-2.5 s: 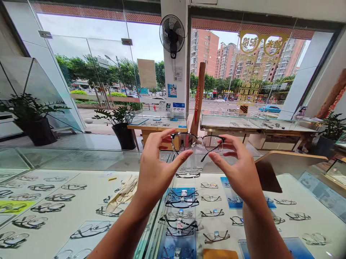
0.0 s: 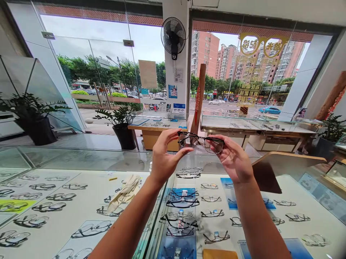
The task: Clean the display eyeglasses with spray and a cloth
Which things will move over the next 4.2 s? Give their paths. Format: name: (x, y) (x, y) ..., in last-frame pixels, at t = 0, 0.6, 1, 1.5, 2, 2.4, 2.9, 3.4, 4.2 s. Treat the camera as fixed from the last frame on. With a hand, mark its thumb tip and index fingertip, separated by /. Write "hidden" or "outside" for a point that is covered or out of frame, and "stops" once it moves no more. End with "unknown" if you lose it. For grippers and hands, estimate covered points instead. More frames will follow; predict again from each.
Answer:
black half-rim eyeglasses: (201, 142) (201, 154) (201, 157) (199, 143) (194, 159) (191, 180) (189, 183) stops
black-framed eyeglasses: (189, 175) (189, 175) (189, 175) (189, 175) (189, 175) (189, 175) (189, 175) (198, 171) (200, 144)
left hand: (193, 149)/(181, 130) (198, 161)/(197, 139) (196, 163)/(196, 139) (203, 151)/(201, 154) (191, 162)/(189, 164) (188, 182)/(187, 181) (187, 182)/(187, 181) (190, 173)/(188, 175) (195, 147)/(193, 146)
right hand: (224, 138)/(212, 138) (205, 154)/(205, 159) (204, 157)/(202, 163) (203, 148)/(200, 150) (209, 149)/(217, 162) (208, 152)/(224, 164) (204, 156)/(224, 166) (204, 165)/(206, 166) (203, 153)/(202, 154)

